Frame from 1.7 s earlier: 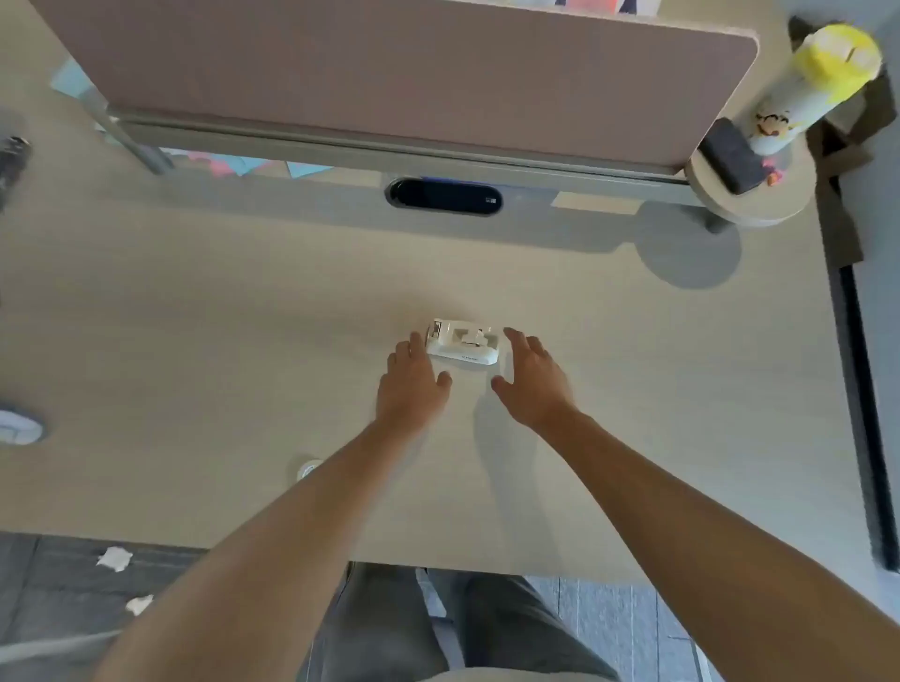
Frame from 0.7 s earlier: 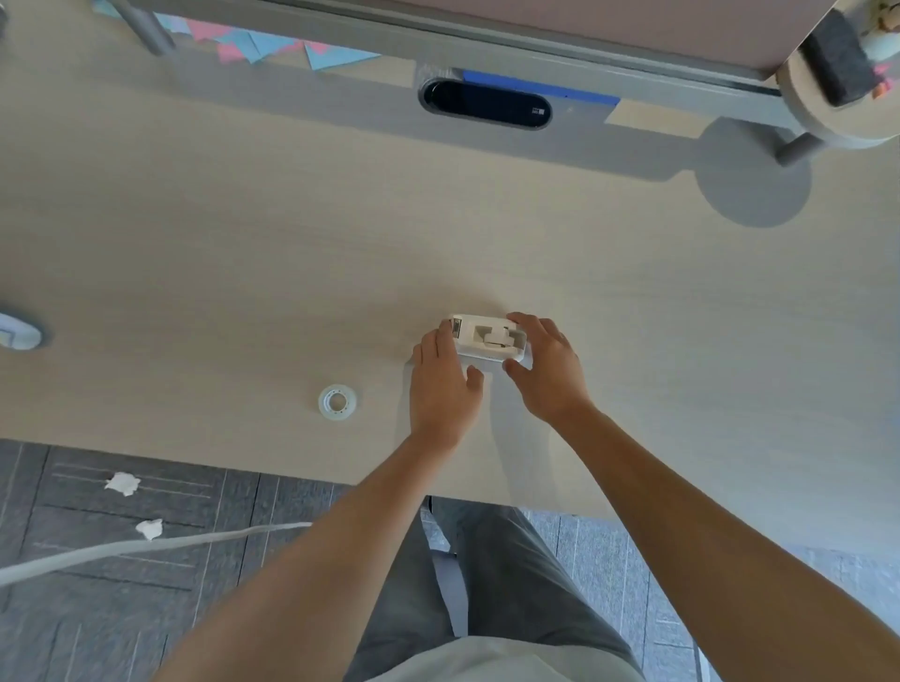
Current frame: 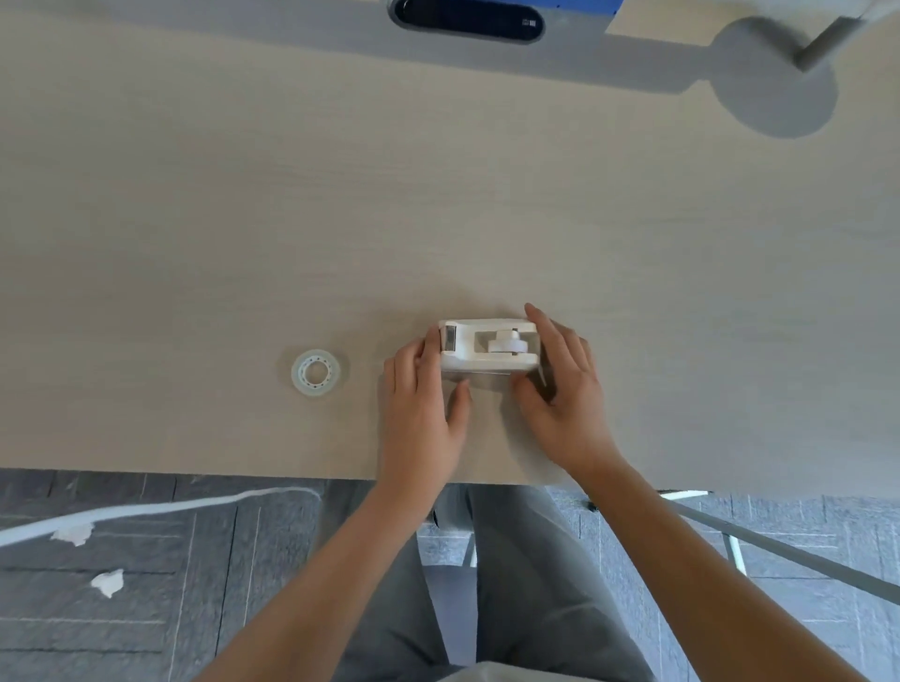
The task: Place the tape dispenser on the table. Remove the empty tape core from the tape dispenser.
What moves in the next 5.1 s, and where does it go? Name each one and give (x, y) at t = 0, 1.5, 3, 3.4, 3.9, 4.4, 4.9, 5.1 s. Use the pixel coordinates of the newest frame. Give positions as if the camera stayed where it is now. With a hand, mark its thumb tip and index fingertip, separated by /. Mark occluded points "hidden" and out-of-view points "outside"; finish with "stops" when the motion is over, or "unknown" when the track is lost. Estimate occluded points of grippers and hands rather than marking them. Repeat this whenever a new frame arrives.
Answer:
white tape dispenser: (489, 346) (484, 383) stops
empty white tape core ring: (508, 342) (497, 363) (501, 454) (454, 479) (439, 501) (440, 494) (390, 474) (361, 459)
small white square spindle: (509, 342) hidden (501, 454) (454, 477) (440, 498) (441, 490) (401, 468) (379, 455)
left hand: (457, 381)/(429, 332) (489, 414)/(469, 358) (488, 451)/(491, 443) (446, 481)/(444, 459) (430, 514)/(434, 486) (431, 507)/(435, 484) (385, 468)/(377, 454) (352, 451)/(348, 443)
right hand: (529, 378)/(535, 312) (515, 365)/(509, 358) (519, 466)/(508, 439) (468, 492)/(455, 469) (455, 504)/(442, 480) (459, 492)/(444, 471) (408, 480)/(400, 467) (387, 463)/(386, 453)

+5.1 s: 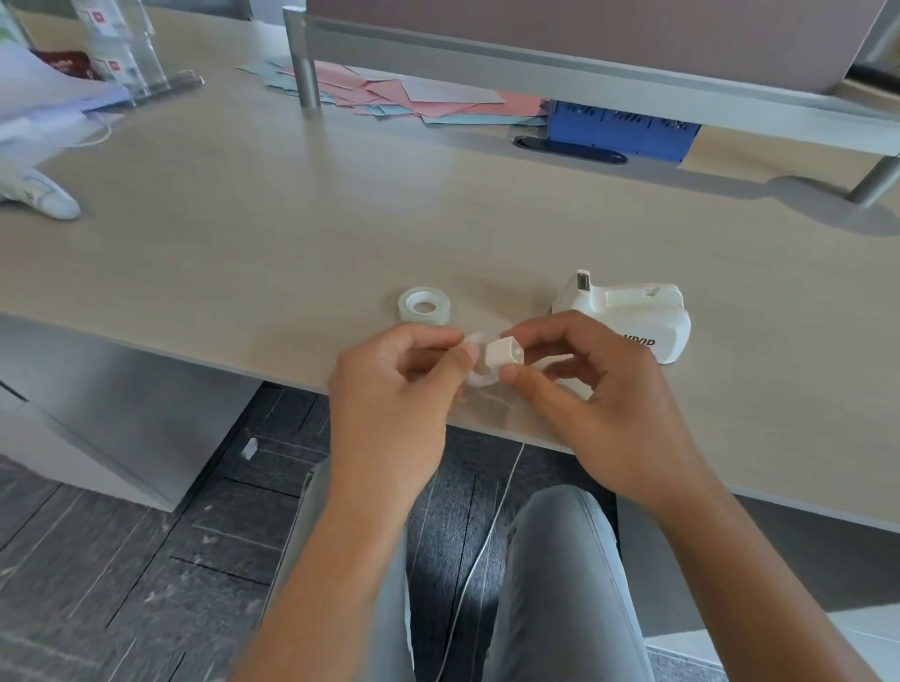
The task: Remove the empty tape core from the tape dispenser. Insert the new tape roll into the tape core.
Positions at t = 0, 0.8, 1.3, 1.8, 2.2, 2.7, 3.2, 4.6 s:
small white square spindle: (503, 353) (515, 335) (632, 316) (639, 323) (619, 328) (617, 328) (613, 332) (628, 349)
clear tape roll: (423, 307) (433, 304) (546, 282) (595, 312) (596, 319) (599, 324) (597, 328) (628, 346)
left hand: (470, 344)/(467, 335) (422, 327)/(430, 308) (533, 287)/(549, 279) (575, 314)/(599, 315) (587, 338)/(604, 319) (587, 345)/(606, 322) (601, 354)/(617, 330) (613, 359)/(616, 339)
right hand: (510, 369)/(513, 349) (520, 338)/(512, 316) (635, 336)/(630, 308) (645, 331)/(660, 303) (617, 347)/(640, 309) (615, 348)/(627, 303) (617, 352)/(622, 312) (651, 364)/(646, 339)

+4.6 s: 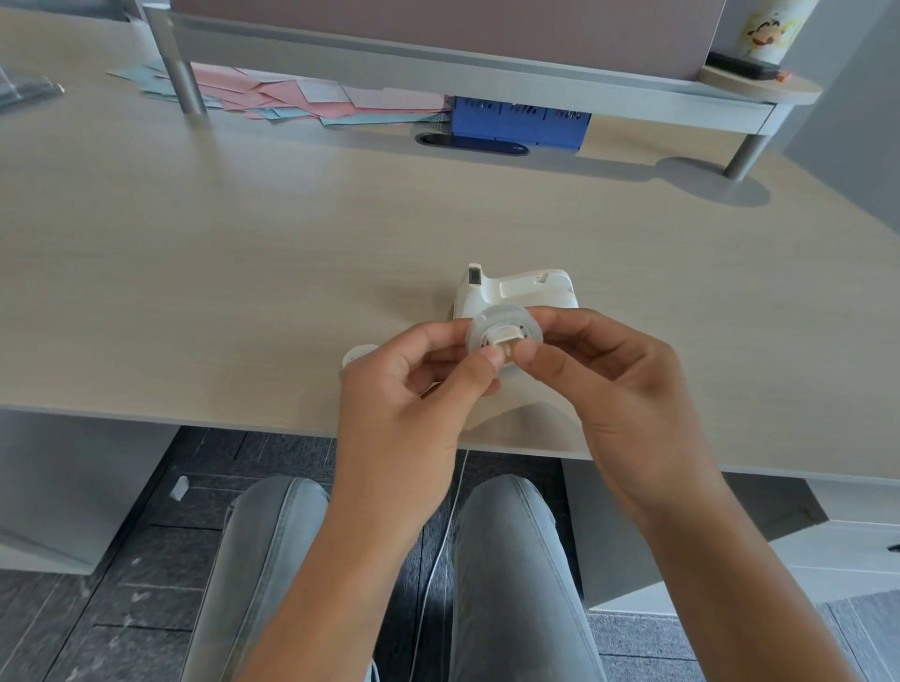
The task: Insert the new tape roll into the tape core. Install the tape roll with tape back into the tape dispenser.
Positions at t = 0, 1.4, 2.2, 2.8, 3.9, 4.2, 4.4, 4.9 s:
small white square spindle: (505, 340) (513, 350) (512, 352) (526, 364) (560, 344) (553, 341) (583, 274) (549, 285)
clear tape roll: (505, 337) (515, 351) (514, 352) (525, 363) (564, 341) (557, 335) (585, 269) (550, 277)
left hand: (492, 352)/(492, 332) (501, 358)/(498, 335) (498, 357)/(499, 336) (519, 369)/(520, 348) (516, 345)/(522, 310) (522, 336)/(535, 311) (536, 348)/(524, 309) (565, 382)/(541, 336)
right hand: (526, 353)/(522, 328) (537, 360)/(526, 335) (536, 360)/(524, 340) (549, 369)/(521, 352) (575, 347)/(563, 330) (567, 342)/(566, 327) (588, 277)/(591, 265) (558, 282)/(557, 271)

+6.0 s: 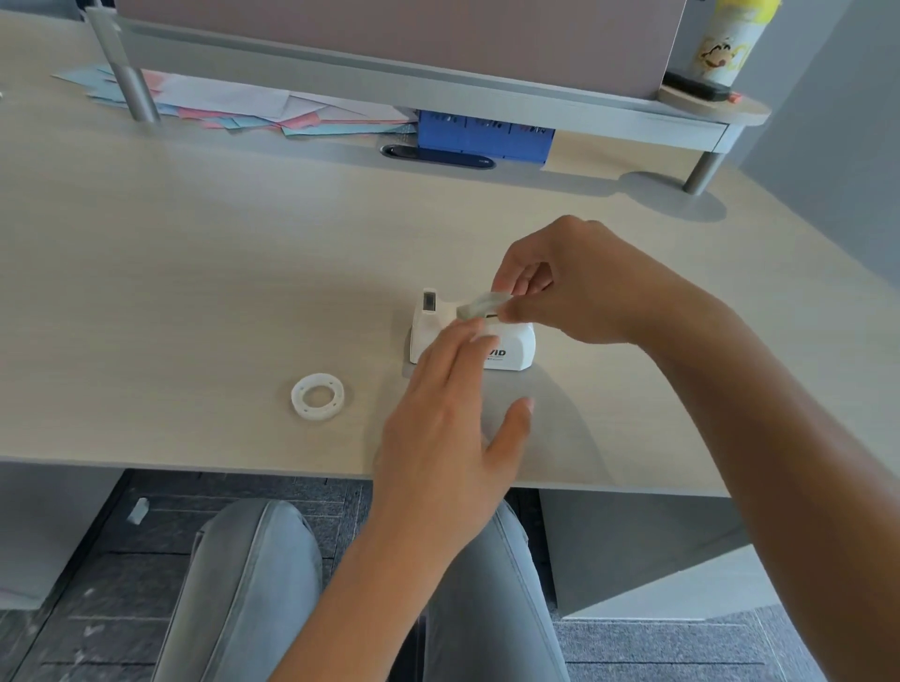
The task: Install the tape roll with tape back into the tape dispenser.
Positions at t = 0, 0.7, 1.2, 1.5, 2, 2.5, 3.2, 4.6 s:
clear tape roll: (485, 305) (513, 306) (511, 303) (497, 309) (492, 310) (500, 305) hidden (494, 311)
left hand: (525, 394)/(502, 340) (487, 285)/(497, 293) (478, 274)/(491, 280) (440, 272)/(458, 271) (363, 278)/(380, 254) (326, 285)/(341, 265) (323, 312)/(352, 293) (388, 378)/(360, 329)
right hand: (503, 308)/(495, 296) (513, 314)/(516, 280) (498, 313)/(507, 268) (474, 319)/(484, 273) (473, 324)/(484, 279) (454, 290)/(479, 261) (444, 279)/(452, 260) (502, 357)/(531, 307)

